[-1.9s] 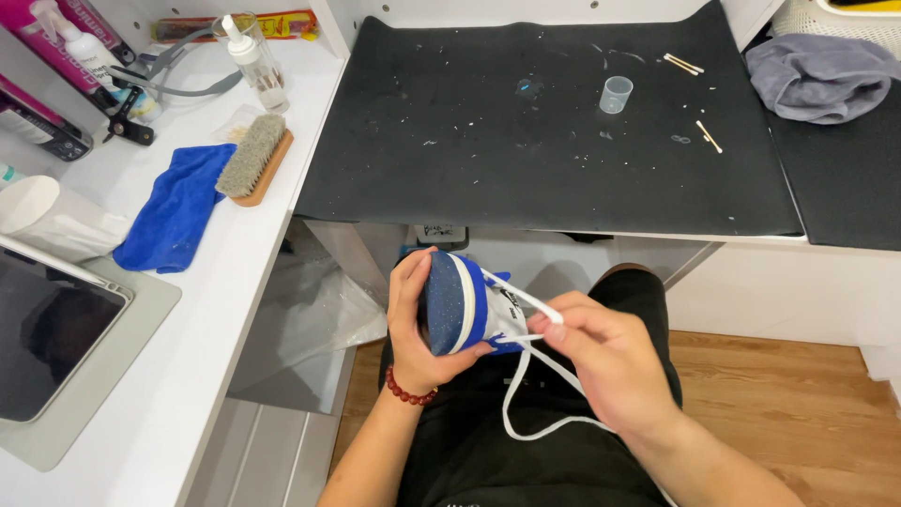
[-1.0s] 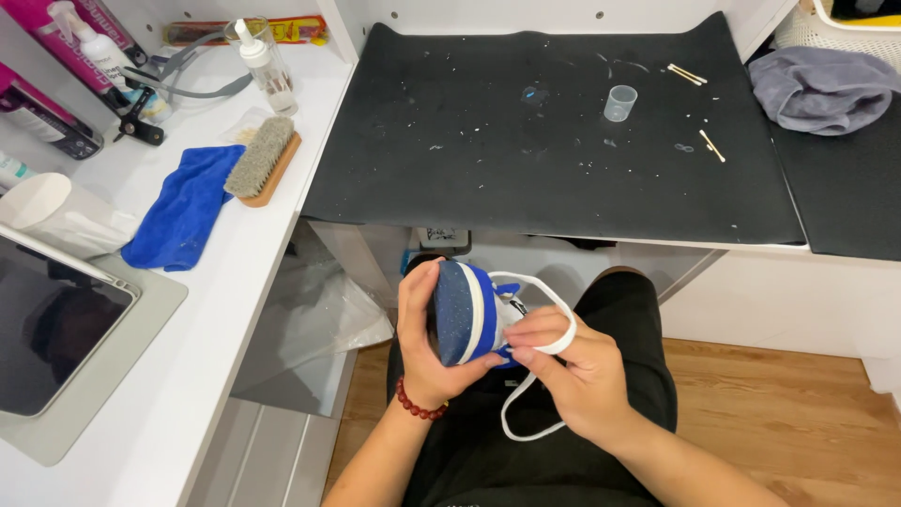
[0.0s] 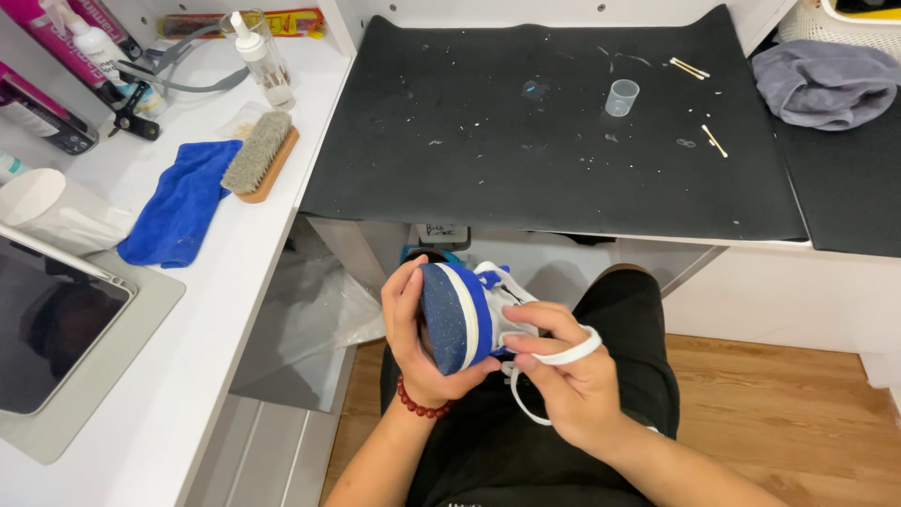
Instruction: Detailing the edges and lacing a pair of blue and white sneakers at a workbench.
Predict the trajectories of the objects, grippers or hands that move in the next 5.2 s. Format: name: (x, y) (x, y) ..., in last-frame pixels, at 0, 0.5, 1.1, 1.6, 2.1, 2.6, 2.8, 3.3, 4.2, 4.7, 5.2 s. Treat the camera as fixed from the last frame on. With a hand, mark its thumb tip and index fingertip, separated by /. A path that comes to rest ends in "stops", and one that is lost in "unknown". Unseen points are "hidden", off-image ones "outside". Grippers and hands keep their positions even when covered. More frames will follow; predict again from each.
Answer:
blue and white sneaker: (467, 315) (423, 296) (414, 293) (443, 320) (486, 346) (510, 354) (506, 355) (499, 360) (496, 360) (468, 333) (475, 354)
white shoelace: (563, 356) (661, 368) (565, 386) (546, 360) (524, 312) (575, 344) (571, 338) (552, 337) (540, 340) (540, 363) (556, 331)
left hand: (498, 357)/(414, 267) (438, 337)/(377, 243) (431, 329)/(358, 244) (438, 379)/(396, 246) (484, 414)/(450, 277) (517, 420)/(491, 288) (506, 411)/(496, 289) (497, 408)/(484, 289) (500, 415)/(482, 292) (470, 389)/(452, 272) (479, 403)/(470, 287)
right hand: (524, 360)/(510, 344) (747, 394)/(702, 294) (590, 478)/(592, 479) (602, 354)/(608, 309) (529, 335)/(522, 319) (547, 345)/(548, 336) (560, 334)/(571, 328) (551, 337)/(551, 334) (539, 348)/(530, 343) (569, 333)/(559, 311) (564, 323)/(543, 326)

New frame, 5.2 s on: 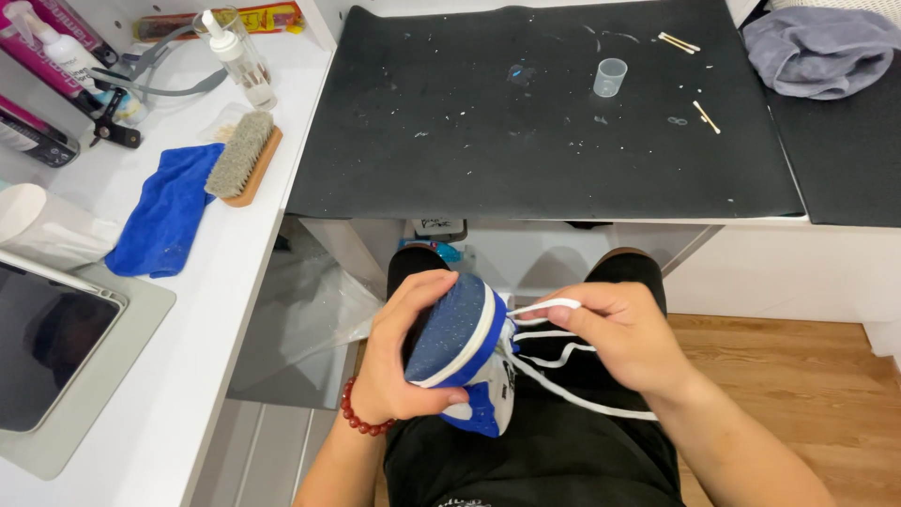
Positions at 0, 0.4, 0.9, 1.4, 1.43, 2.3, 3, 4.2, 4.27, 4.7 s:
blue and white sneaker: (462, 349) (446, 348) (431, 366) (426, 375) (426, 375) (396, 374) (370, 321) (197, 257) (198, 247) (226, 249)
white shoelace: (546, 321) (548, 325) (544, 323) (547, 325) (551, 322) (567, 320) (564, 325) (478, 266) (466, 259) (420, 277)
left hand: (467, 399)/(454, 281) (447, 395)/(453, 278) (435, 393)/(449, 284) (423, 406)/(445, 300) (422, 407)/(446, 300) (389, 379)/(414, 293) (340, 336)/(354, 247) (122, 301)/(137, 234) (106, 289)/(128, 231) (123, 291)/(153, 244)
right hand: (554, 313)/(534, 316) (563, 322)/(568, 324) (578, 275)/(586, 275) (593, 272)/(601, 257) (598, 264)/(608, 248) (673, 262)/(708, 276) (659, 345)/(664, 349) (732, 337)/(724, 320) (748, 345)/(737, 330) (654, 359)/(648, 348)

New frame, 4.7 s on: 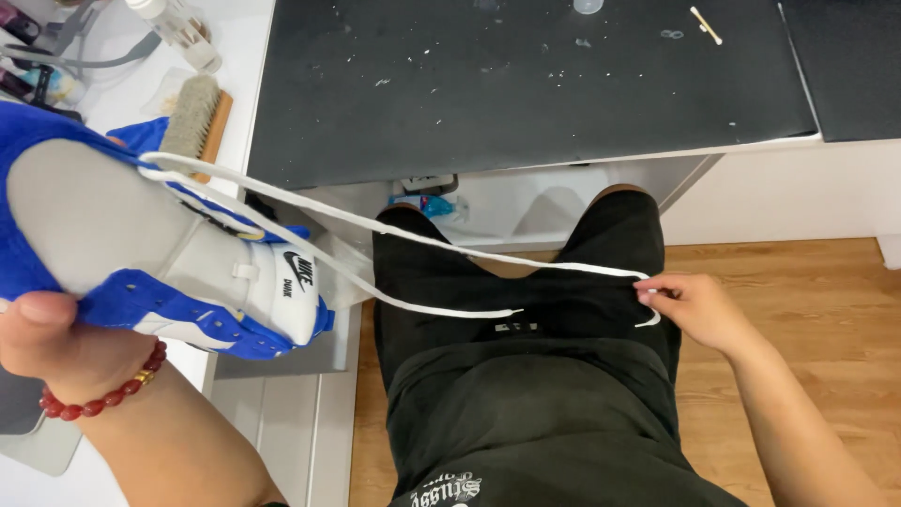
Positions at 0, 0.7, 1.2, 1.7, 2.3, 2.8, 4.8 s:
blue and white sneaker: (148, 239) (161, 281) (272, 290) (431, 322) (375, 342) (408, 351) outside
white shoelace: (394, 237) (389, 292) (524, 247) (498, 335) (477, 312) (472, 297) (453, 116)
left hand: (24, 304)/(58, 245) (81, 345)/(74, 221) (198, 349)/(202, 175) (433, 376)/(395, 231) (348, 399)/(336, 242) (379, 436)/(378, 245) outside
right hand: (643, 297)/(636, 286) (508, 319)/(504, 316) (639, 314)/(639, 282) (504, 316)/(504, 277) (526, 343)/(523, 342) (487, 358)/(468, 309) (625, 290)/(618, 309)

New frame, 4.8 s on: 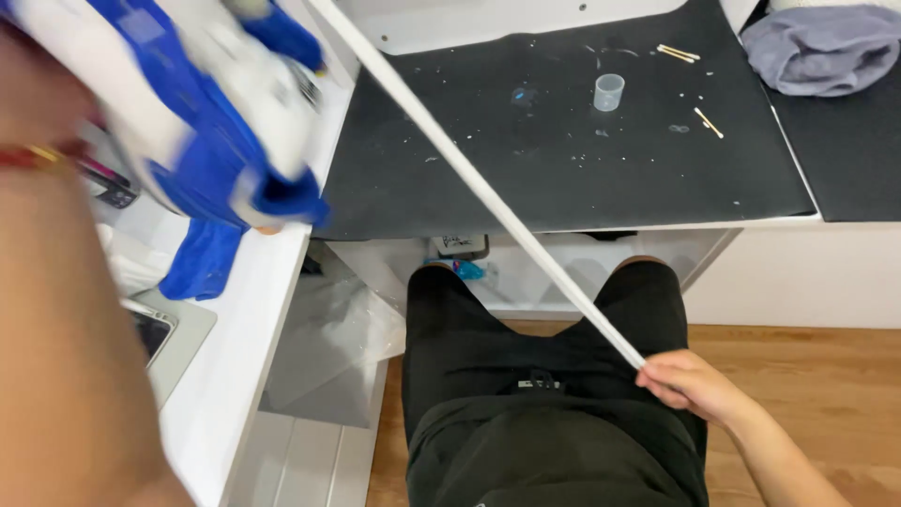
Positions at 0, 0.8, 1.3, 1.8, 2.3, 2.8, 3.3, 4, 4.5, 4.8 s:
blue and white sneaker: (190, 106) (466, 369) (464, 374) (456, 373) (431, 341) (427, 340) (420, 327) (402, 353) (402, 354) (408, 350)
white shoelace: (486, 194) (506, 332) (512, 348) (502, 354) (539, 345) (478, 312) (451, 352) (436, 351) (432, 355) (437, 367)
left hand: (46, 41)/outside (433, 394)/(454, 282) (421, 376)/(460, 294) (414, 393)/(447, 288) (393, 366)/(420, 265) (381, 379)/(416, 266) (393, 392)/(409, 263) (333, 390)/(413, 267) (328, 390)/(415, 268) (345, 408)/(406, 280)
right hand: (653, 363)/(648, 382) (514, 357)/(514, 336) (528, 366)/(529, 366) (512, 364)/(517, 364) (519, 321)/(514, 320) (492, 347)/(489, 339) (443, 427)/(455, 413) (485, 392)/(469, 350) (476, 409)/(459, 367) (474, 394)/(466, 351)

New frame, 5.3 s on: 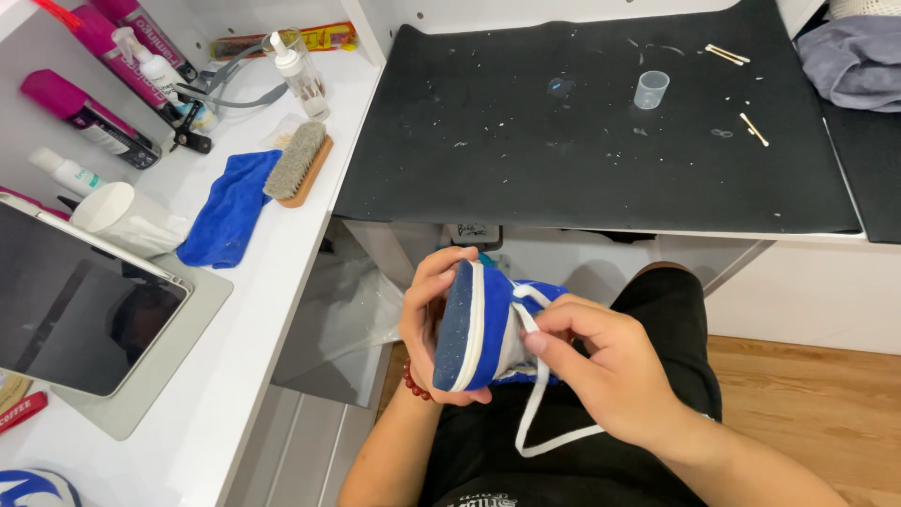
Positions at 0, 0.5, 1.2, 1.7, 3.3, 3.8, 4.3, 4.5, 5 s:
blue and white sneaker: (486, 327) (491, 326) (491, 327) (486, 321) (321, 265) (330, 263) (457, 329) (499, 331) (519, 330)
white shoelace: (535, 359) (534, 360) (529, 327) (530, 321) hidden (529, 351) (573, 347) (613, 344) (599, 319)
left hand: (485, 405)/(450, 270) (505, 397)/(452, 282) (494, 390)/(464, 377) (503, 372)/(477, 390) (300, 254)/(256, 251) (311, 256)/(268, 233) (438, 289)/(439, 248) (495, 304)/(469, 242) (528, 324)/(479, 244)
right hand: (533, 345)/(530, 343) (531, 335)/(517, 324) (546, 349)/(529, 350) (541, 345)/(542, 355) unknown

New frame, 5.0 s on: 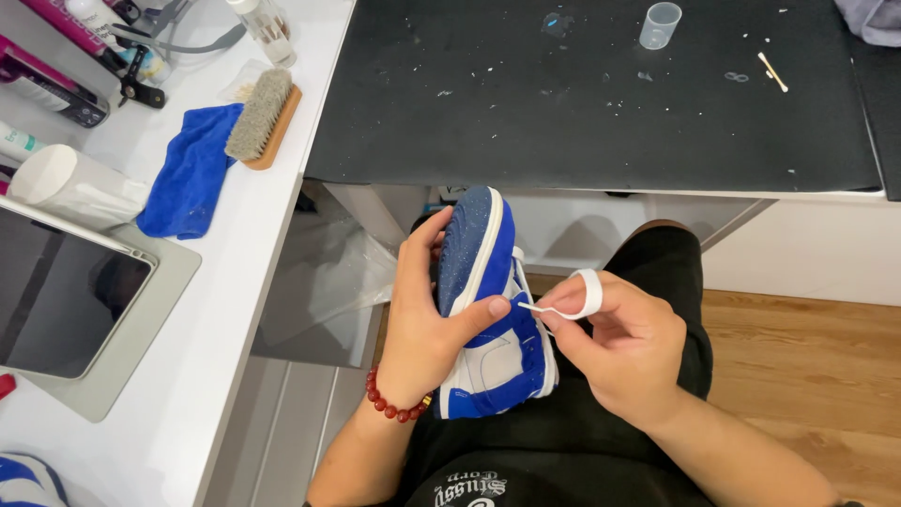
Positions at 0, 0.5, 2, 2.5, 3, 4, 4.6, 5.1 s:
blue and white sneaker: (493, 310) (492, 304) (361, 330) (329, 339) (401, 353) (464, 335) (435, 333) (415, 352)
white shoelace: (580, 296) (574, 311) (507, 332) (497, 348) (472, 384) (500, 366) (462, 384) (473, 376)
left hand: (502, 304)/(449, 214) (506, 321)/(435, 225) (339, 414)/(311, 249) (323, 422)/(275, 265) (393, 434)/(319, 283) (468, 415)/(407, 287) (409, 417)/(413, 264) (342, 411)/(402, 249)
right hand: (550, 322)/(557, 306) (542, 324)/(553, 314) (810, 331)/(816, 314) unknown

